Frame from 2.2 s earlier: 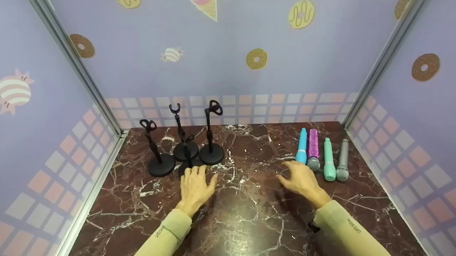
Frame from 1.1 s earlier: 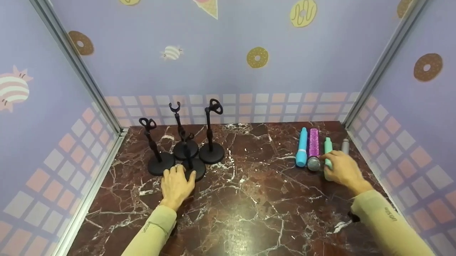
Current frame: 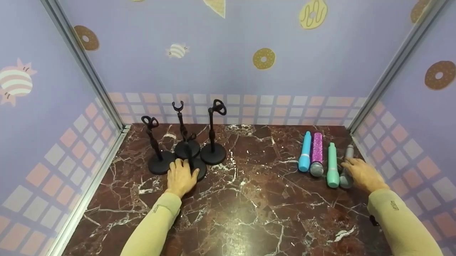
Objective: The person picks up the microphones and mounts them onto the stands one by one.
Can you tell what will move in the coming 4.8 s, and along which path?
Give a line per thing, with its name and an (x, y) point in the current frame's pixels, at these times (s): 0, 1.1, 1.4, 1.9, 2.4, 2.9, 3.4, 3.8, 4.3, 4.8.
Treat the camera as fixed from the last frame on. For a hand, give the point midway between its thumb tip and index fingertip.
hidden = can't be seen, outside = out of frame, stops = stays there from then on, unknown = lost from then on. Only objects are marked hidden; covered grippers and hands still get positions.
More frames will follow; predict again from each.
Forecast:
gray microphone: (348, 168) (347, 173) (349, 175) (348, 172) (338, 169) (321, 169) (302, 172) (287, 169) (269, 169) (258, 168)
black microphone stand: (192, 158) (191, 158) (191, 158) (190, 158) (193, 161) (195, 163) (200, 166) (205, 168) (213, 172) (220, 175)
mint green microphone: (333, 166) (333, 166) (333, 166) (333, 166) (333, 166) (338, 155) (349, 170) (358, 174) (373, 176) (379, 181)
left hand: (190, 161) (189, 160) (189, 160) (188, 160) (190, 162) (193, 164) (197, 168) (203, 171) (210, 175) (217, 177)
right hand: (341, 166) (343, 172) (344, 173) (344, 169) (338, 164) (320, 161) (303, 162) (289, 162) (275, 160) (265, 156)

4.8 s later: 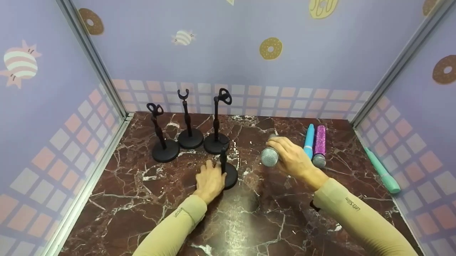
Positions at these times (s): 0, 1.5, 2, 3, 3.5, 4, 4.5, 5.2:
gray microphone: (271, 152) (255, 145) (251, 147) (249, 151) (249, 149) (248, 151) (250, 147) (250, 151)
black microphone stand: (224, 164) (240, 172) (243, 174) (243, 178) stops
left hand: (220, 166) (234, 175) (237, 178) (242, 169) (246, 161) (246, 164) stops
right hand: (269, 146) (251, 139) (248, 141) (244, 144) (246, 143) (244, 146) (244, 147) (245, 150)

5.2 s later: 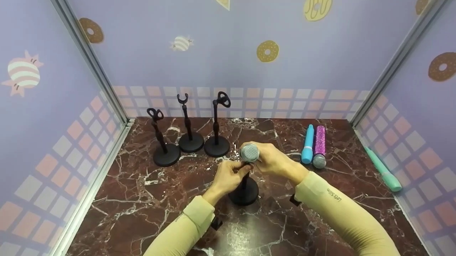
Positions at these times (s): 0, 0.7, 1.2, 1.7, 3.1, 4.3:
right hand: (244, 152) (244, 152) (247, 153) (251, 155) (243, 190) (242, 190)

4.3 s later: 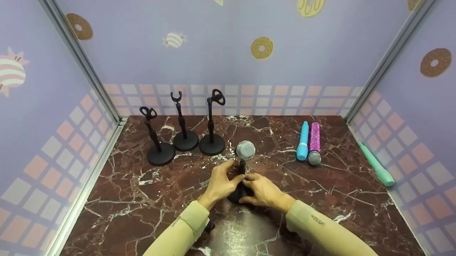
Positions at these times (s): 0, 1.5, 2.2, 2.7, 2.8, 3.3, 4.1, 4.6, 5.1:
right hand: (238, 188) (237, 189) (238, 189) (237, 187) (237, 188) (238, 189) (238, 189) (242, 171) (241, 170)

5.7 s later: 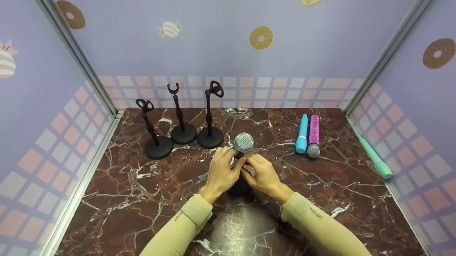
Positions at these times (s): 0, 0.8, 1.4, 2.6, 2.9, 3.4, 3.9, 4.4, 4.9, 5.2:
gray microphone: (244, 143) (245, 135) (244, 129) (243, 130) (243, 129) (244, 125) stops
left hand: (240, 155) (242, 149) (241, 143) (240, 145) (240, 144) (241, 141) stops
right hand: (240, 164) (238, 160) (240, 154) stops

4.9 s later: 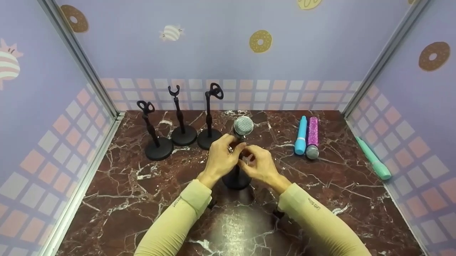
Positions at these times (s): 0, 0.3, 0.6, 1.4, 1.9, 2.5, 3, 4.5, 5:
left hand: (240, 142) (240, 141) (240, 142) (240, 142) (239, 142) (240, 141) (239, 142) (234, 151) (231, 170)
right hand: (239, 154) (239, 155) (239, 155) (238, 155) (238, 155) (239, 155) (238, 156) (239, 161) (238, 171)

